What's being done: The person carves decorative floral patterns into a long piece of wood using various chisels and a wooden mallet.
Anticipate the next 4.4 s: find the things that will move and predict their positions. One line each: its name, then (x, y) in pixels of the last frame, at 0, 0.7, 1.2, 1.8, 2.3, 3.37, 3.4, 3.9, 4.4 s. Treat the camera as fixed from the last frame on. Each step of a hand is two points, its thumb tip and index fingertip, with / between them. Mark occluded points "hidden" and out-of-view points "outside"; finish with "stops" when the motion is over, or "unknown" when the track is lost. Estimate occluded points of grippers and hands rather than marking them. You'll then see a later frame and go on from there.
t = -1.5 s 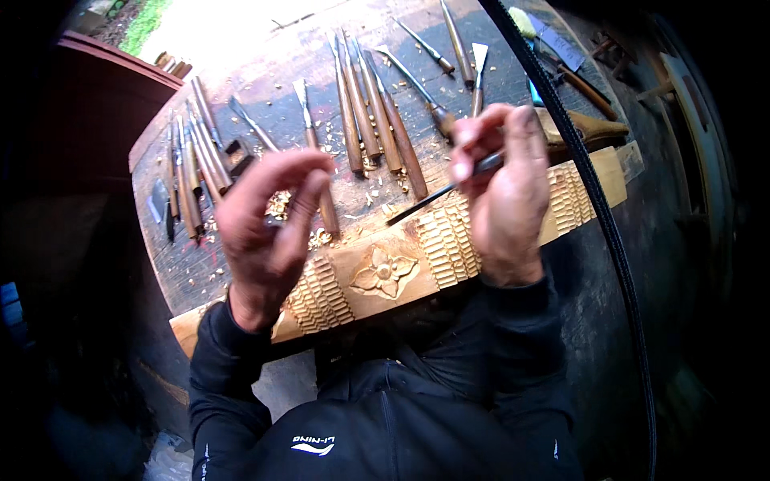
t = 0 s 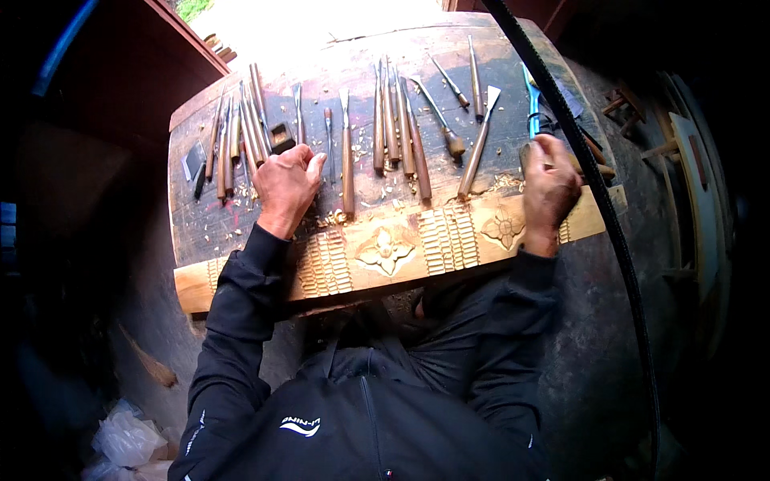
wooden mallet: (558, 162) (557, 166) (649, 164) (580, 193) (565, 183) (561, 180) (555, 181) stops
left hand: (325, 157)/(311, 160) (362, 174)/(339, 180) (358, 198)/(341, 180) (349, 197)/(339, 193) (300, 213)/(290, 212) (266, 221)/(255, 225) (272, 221)/(262, 224) (386, 191)/(380, 180) (397, 162)/(393, 150)
right hand: (536, 147)/(536, 138) (558, 179)/(555, 146) (627, 158)/(654, 160) (633, 192)/(605, 151) (617, 178)/(586, 148) (612, 171)/(579, 142) stops

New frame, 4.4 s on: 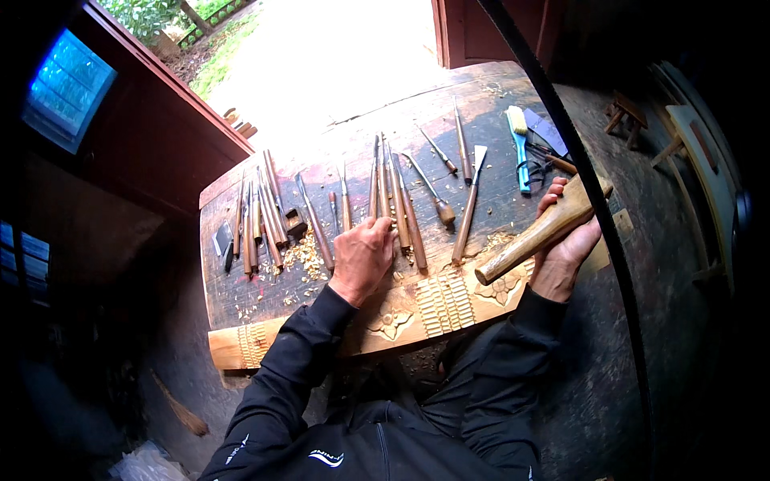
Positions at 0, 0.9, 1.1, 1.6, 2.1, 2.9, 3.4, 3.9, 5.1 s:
wooden mallet: (549, 228) (547, 227) (547, 226) (546, 225) (545, 224) (546, 225) (520, 224) (381, 203) (325, 281)
long wooden-handled chisel: (373, 190) (373, 190) (373, 190) (354, 188) (256, 296) (263, 290) (300, 343) (300, 340) (294, 331)
left hand: (394, 235)/(390, 224) (376, 225)/(366, 216) (368, 226)/(359, 210) (343, 223)/(357, 205) (189, 310)/(178, 271) (326, 303)/(323, 295) (345, 326)/(349, 339) (357, 328)/(350, 327) (351, 333)/(354, 323)
right hand: (603, 199)/(566, 177) (602, 198)/(564, 176) (602, 198)/(565, 175) (603, 198)/(565, 175) (600, 192)/(561, 171) (595, 184)/(556, 161) (572, 177)/(534, 152) (366, 234)/(375, 192) (282, 311)/(273, 293)

